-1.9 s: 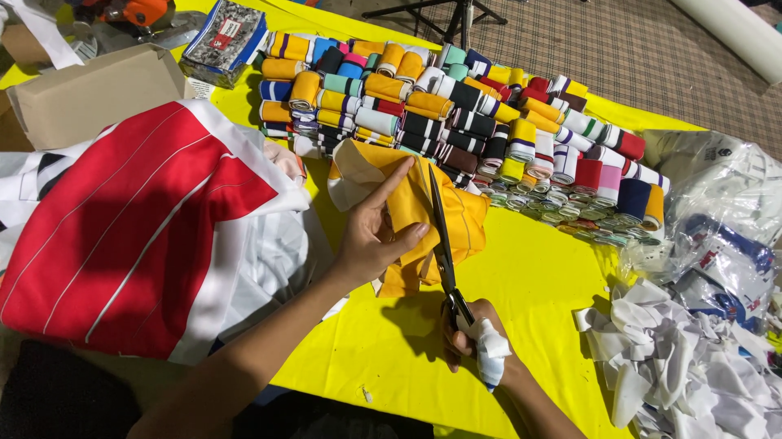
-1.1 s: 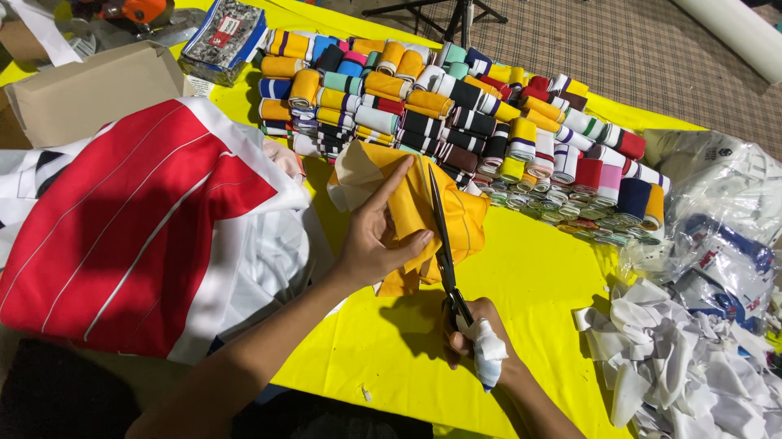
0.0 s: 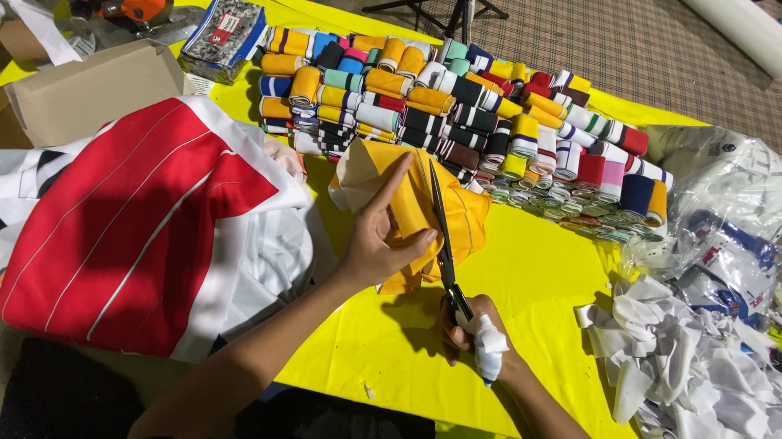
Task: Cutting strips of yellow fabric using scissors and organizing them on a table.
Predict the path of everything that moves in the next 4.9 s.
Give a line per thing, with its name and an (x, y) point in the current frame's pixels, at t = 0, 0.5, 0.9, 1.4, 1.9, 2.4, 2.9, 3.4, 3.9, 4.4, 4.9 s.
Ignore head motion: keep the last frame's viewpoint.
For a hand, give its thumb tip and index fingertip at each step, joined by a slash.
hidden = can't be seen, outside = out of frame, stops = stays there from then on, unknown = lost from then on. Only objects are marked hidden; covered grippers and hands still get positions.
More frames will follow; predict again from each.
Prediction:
left hand: (432, 230)/(408, 158) (433, 232)/(411, 158) (431, 233)/(412, 159) (431, 237)/(413, 161) (432, 240)/(413, 161) (432, 244)/(417, 164) (422, 213)/(401, 155) (431, 227)/(406, 150) (429, 230)/(408, 161) (430, 230)/(410, 161) (411, 203)/(404, 168)
right hand: (439, 324)/(459, 336) (445, 324)/(461, 335) (441, 323)/(463, 336) (455, 327)/(462, 337) (446, 317)/(460, 331) (445, 320)/(459, 331) (436, 323)/(460, 338) (448, 327)/(464, 340) (457, 332)/(460, 339) (450, 325)/(464, 340) (440, 329)/(465, 340)

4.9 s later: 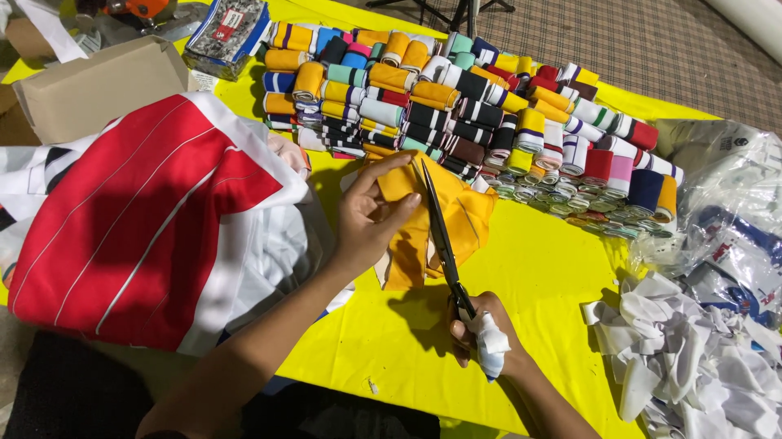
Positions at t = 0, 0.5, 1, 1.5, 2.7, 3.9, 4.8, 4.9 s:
left hand: (414, 200)/(407, 164) (427, 213)/(412, 154) (428, 219)/(410, 147) (431, 221)/(410, 145) (422, 208)/(413, 155) (430, 225)/(409, 145) (415, 196)/(400, 145) (418, 200)/(395, 140)

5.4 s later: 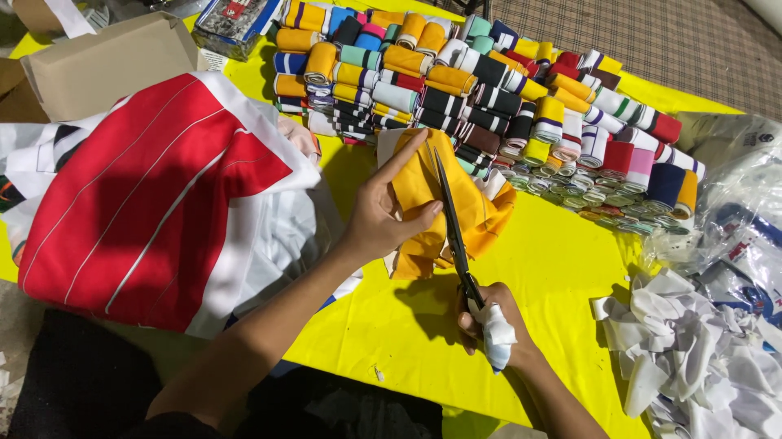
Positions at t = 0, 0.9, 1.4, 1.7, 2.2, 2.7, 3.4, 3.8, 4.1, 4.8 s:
left hand: (440, 204)/(424, 133) (443, 213)/(431, 135) (426, 186)/(408, 126) (433, 197)/(420, 132) (436, 203)/(425, 134) (437, 204)/(427, 135) (441, 212)/(429, 134) (441, 214)/(430, 135) (441, 218)/(431, 135) (427, 191)/(419, 136)

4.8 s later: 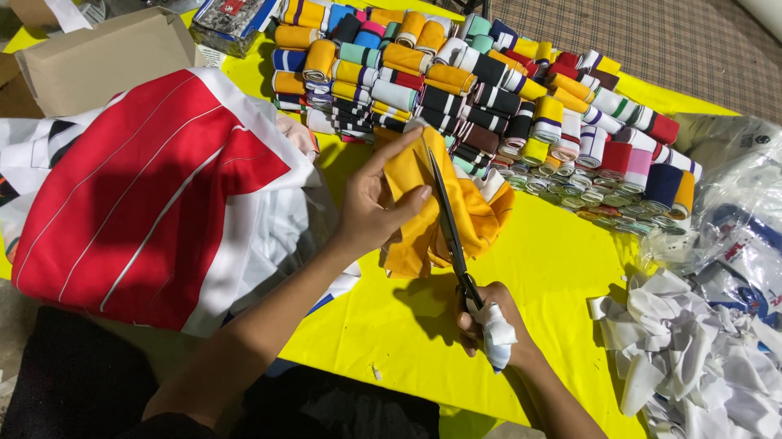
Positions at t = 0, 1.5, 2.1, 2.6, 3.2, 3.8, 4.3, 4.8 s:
left hand: (427, 191)/(419, 135) (440, 212)/(428, 134) (444, 216)/(430, 134) (444, 222)/(430, 138) (437, 197)/(429, 138) (447, 207)/(424, 133) (447, 211)/(426, 136) (452, 219)/(434, 144)

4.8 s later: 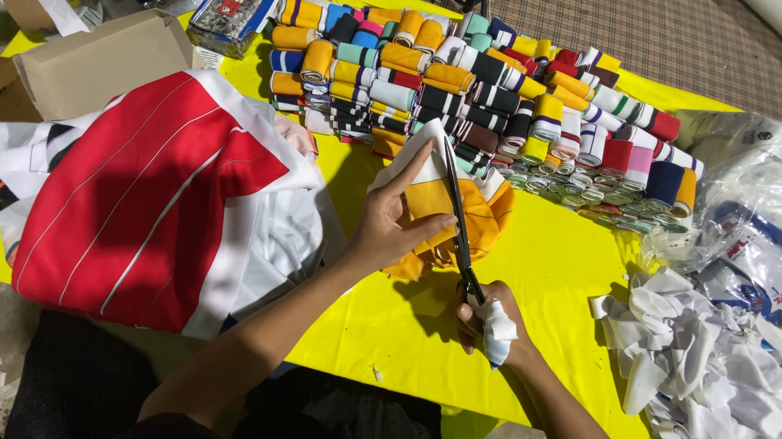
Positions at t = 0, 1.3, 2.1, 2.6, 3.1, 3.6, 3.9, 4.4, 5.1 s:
black tailor scissors: (463, 251) (478, 247) (479, 253) (478, 255) (476, 255) (474, 253) stops
left hand: (452, 219)/(433, 144) (408, 180)/(412, 131) (423, 221)/(434, 175) (426, 230)/(437, 185) (428, 231)/(437, 184) (428, 230)/(436, 182) (428, 232)/(436, 183) (432, 235)/(442, 183) (437, 239)/(450, 184)
right hand: (459, 305)/(474, 322) (497, 291)/(504, 310) (496, 302)/(507, 319) (497, 302)/(509, 319) stops

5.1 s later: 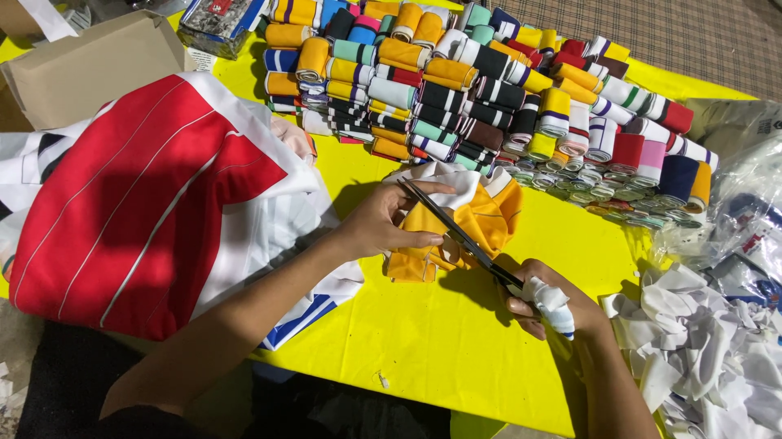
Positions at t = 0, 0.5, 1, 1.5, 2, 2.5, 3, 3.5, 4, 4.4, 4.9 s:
black tailor scissors: (477, 254) (475, 248) (477, 234) (465, 239) (476, 264) stops
yellow fabric piece with white edge: (457, 217) (457, 216) (460, 224) (495, 280) stops
long yellow fabric strip: hidden hidden (407, 255) (407, 255) (474, 307) (526, 319) (461, 295) (472, 301) (444, 276) (470, 298) (474, 276)
left hand: (444, 242)/(456, 184) (443, 240)/(455, 189) (422, 221)/(421, 197) (474, 329)/(480, 293) (469, 309)/(486, 251) (420, 269)/(445, 276) (406, 178)/(416, 163) (485, 249)/(468, 288) (399, 160)/(423, 146) (495, 261)/(503, 213) (431, 167)/(447, 160)
right hand: (503, 308)/(524, 322) (501, 308)/(524, 322) (502, 296)/(510, 276) (484, 302)/(488, 264) (452, 321)/(449, 303) (554, 307)/(507, 340) (539, 366)/(524, 387) (470, 295)/(463, 333) (485, 343)/(480, 363) (470, 300)/(464, 324) (513, 332)/(504, 364)

